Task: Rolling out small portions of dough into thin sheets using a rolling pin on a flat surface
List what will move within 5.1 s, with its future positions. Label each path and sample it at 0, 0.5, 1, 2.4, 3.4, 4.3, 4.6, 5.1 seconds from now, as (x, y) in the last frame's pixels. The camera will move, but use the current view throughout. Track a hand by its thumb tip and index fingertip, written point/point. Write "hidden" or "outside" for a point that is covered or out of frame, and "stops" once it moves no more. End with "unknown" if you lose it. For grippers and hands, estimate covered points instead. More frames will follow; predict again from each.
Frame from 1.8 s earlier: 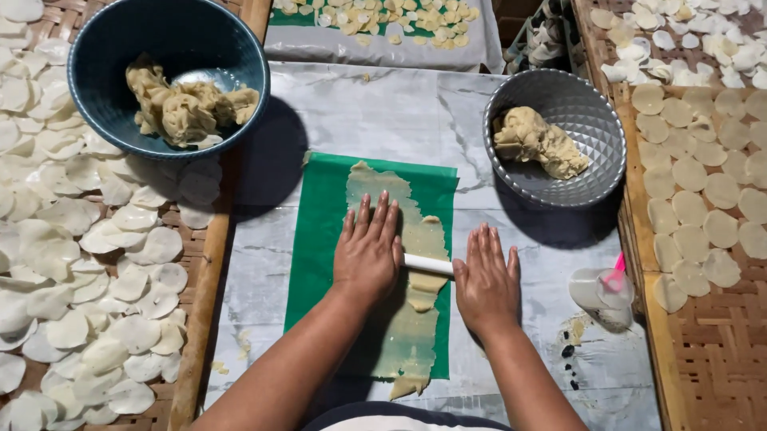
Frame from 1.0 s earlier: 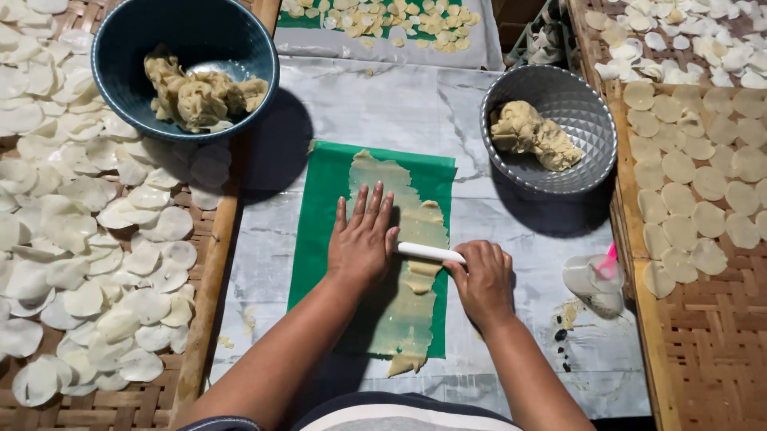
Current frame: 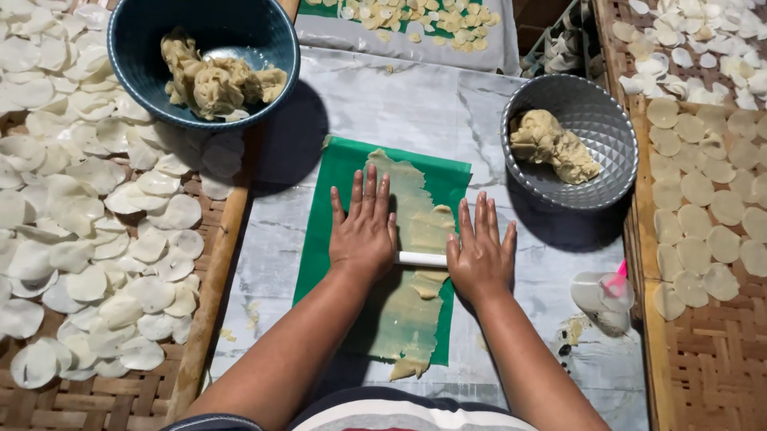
white rolling pin: (422, 259) (422, 281) (427, 253) (424, 269) (410, 308) (404, 333) (436, 303) (430, 292)
left hand: (393, 217)/(384, 177) (392, 279)/(386, 238) (397, 221)/(387, 186) (421, 220)/(413, 185) (416, 265)/(419, 227) (438, 257)/(439, 220) (425, 249)/(429, 217) (436, 255)/(434, 218)
right hand: (451, 237)/(463, 201) (454, 293)/(474, 259) (450, 230)/(469, 203) (442, 273)/(460, 281) (461, 314)/(479, 293) (438, 342)/(457, 343) (452, 345)/(460, 338) (434, 336)/(461, 301)

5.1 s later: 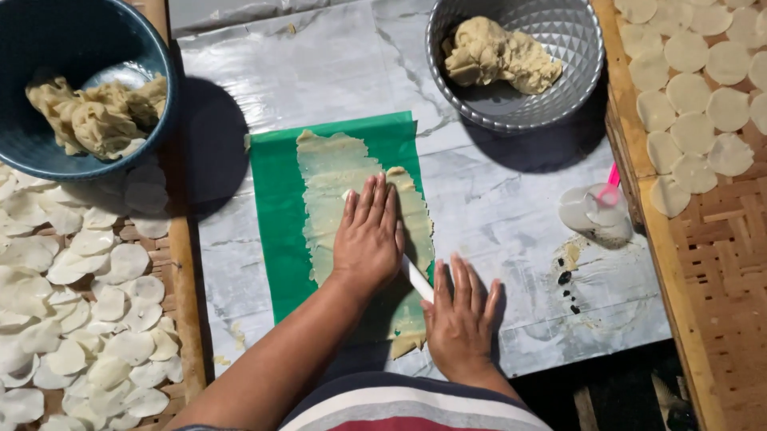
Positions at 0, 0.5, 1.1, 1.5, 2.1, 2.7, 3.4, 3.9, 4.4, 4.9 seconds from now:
white rolling pin: (405, 263) (425, 251) (395, 271) (393, 287) (386, 270) (394, 288) (391, 277) (405, 327) (397, 288) (375, 267)
left hand: (401, 224)/(388, 186) (420, 198)/(411, 157) (368, 263)/(349, 222) (380, 290)/(358, 251) (354, 252)/(334, 216) (367, 277)/(344, 240) (349, 228)/(326, 192) (366, 343)/(353, 304) (357, 284)/(338, 249) (322, 227)/(299, 192)
right hand: (423, 304)/(440, 263) (450, 283)/(461, 263) (398, 225)/(402, 199) (416, 254)/(417, 214) (411, 228)/(414, 188) (420, 295)/(414, 270) (414, 240)/(432, 200) (442, 338)/(436, 304) (421, 296)/(434, 252) (414, 241)/(417, 199)

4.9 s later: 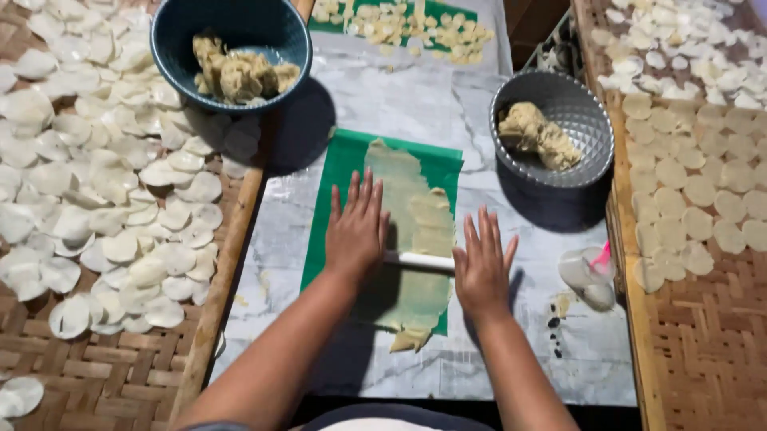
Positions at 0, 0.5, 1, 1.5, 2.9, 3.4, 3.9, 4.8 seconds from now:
white rolling pin: (417, 260) (414, 242) (416, 214) (416, 210) (414, 205) (418, 193) (417, 194) (420, 187)
left hand: (388, 213)/(378, 181) (392, 220)/(386, 193) (397, 168)/(392, 131) (410, 171)/(403, 142) (403, 197)/(396, 164) (415, 193)/(415, 161) (411, 204)/(418, 187) (413, 175)/(415, 141)
right hand: (455, 248)/(466, 216) (434, 233)/(454, 208) (452, 190)/(453, 175) (439, 188)/(456, 164) (437, 227)/(455, 198) (447, 208)/(454, 181) (448, 189)/(443, 180) (448, 202)/(454, 174)

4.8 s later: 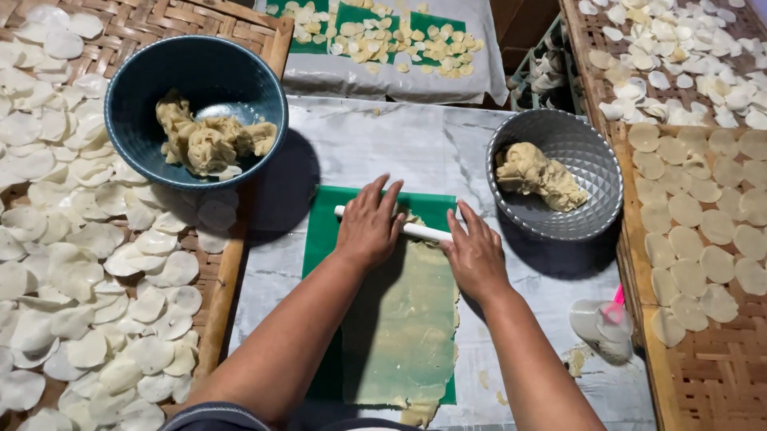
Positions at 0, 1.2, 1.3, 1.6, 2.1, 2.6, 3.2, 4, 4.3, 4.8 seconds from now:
white rolling pin: (411, 229) (402, 242) (402, 233) (399, 255) (394, 254) (393, 247) (381, 288) (390, 367) (398, 386) (397, 392)
small dough scrap: hidden hidden hidden hidden hidden hidden hidden (419, 407) (419, 407) (415, 430)
left hand: (403, 217)/(401, 180) (396, 218)/(389, 187) (397, 206)/(389, 174) (387, 247)/(379, 210) (387, 243)/(377, 208) (385, 242)/(374, 204) (366, 266)/(357, 229) (381, 381)/(392, 340) (384, 392)/(392, 361) (387, 408)/(411, 385)
right hand: (442, 242)/(447, 211) (435, 235)/(456, 210) (435, 223)/(456, 199) (429, 271)/(451, 238) (424, 264)/(448, 233) (420, 257)/(445, 223) (435, 282)/(446, 248) (443, 378)/(456, 341) (462, 420)/(458, 404) outside

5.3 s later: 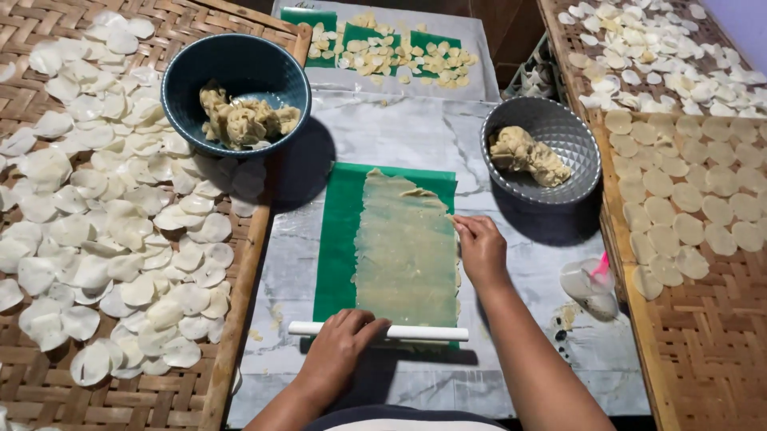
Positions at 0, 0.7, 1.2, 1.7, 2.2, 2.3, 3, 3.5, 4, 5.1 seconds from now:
white rolling pin: (378, 332) (357, 250) (365, 248) (415, 209) (412, 216) stops
thin dough sheet: (406, 259) (406, 259) (406, 259) (406, 259) (402, 275) stops
small dough scrap: (452, 219) (430, 210) (442, 213) hidden hidden hidden hidden hidden hidden hidden
left hand: (365, 345)/(385, 322) (358, 258)/(365, 241) (366, 255)/(374, 239) (413, 214)/(424, 200) (419, 201)/(414, 180) (419, 198)/(411, 173) (406, 227)/(407, 207) (411, 227)/(413, 197) (401, 226)/(393, 193) (397, 217)/(401, 208)
right hand: (460, 229)/(455, 219) (429, 218)/(432, 209) (539, 210)/(519, 218) (454, 205)/(460, 186) (449, 207)/(460, 191) (447, 208)/(463, 188) (452, 239)/(453, 223) (447, 241)/(461, 214) (444, 232)/(461, 208) (458, 239)/(448, 220)

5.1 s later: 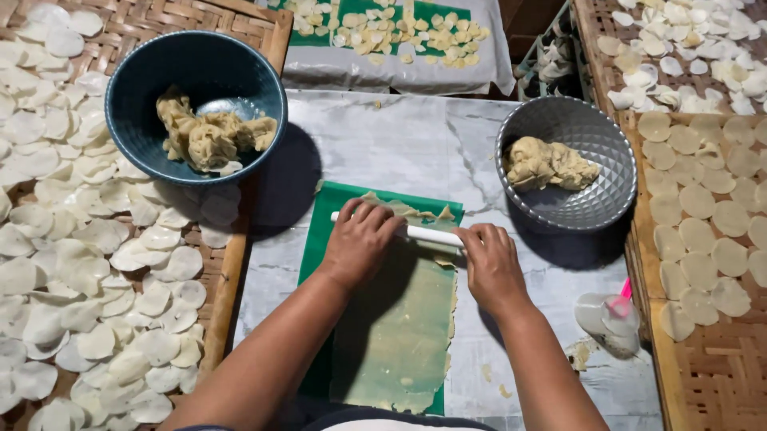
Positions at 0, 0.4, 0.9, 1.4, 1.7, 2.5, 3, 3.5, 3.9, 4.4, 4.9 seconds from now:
white rolling pin: (411, 231) (408, 253) (409, 246) (401, 222) (404, 212) (398, 226) (403, 218) (404, 208) (400, 232) (403, 248) (412, 212)
thin dough sheet: (395, 300) (395, 300) (403, 281) (400, 288) stops
green plastic sheet: (379, 293) (379, 293) (381, 274) (379, 282) stops
left hand: (396, 229)/(401, 221) (398, 250)/(399, 219) (386, 251)/(392, 225) (397, 213)/(385, 180) (401, 179)/(385, 149) (393, 229)/(393, 194) (401, 220)/(402, 187) (401, 185)/(387, 157) (389, 247)/(380, 210) (386, 252)/(375, 218) (396, 176)/(385, 147)
right hand: (465, 252)/(454, 231) (445, 253)/(461, 223) (447, 267)/(452, 238) (433, 220)/(455, 194) (431, 184)/(456, 159) (425, 208)/(426, 203) (436, 196)/(450, 217) (436, 178)/(466, 150) (428, 255)/(446, 220) (425, 264)/(453, 232) (442, 181)/(460, 153)

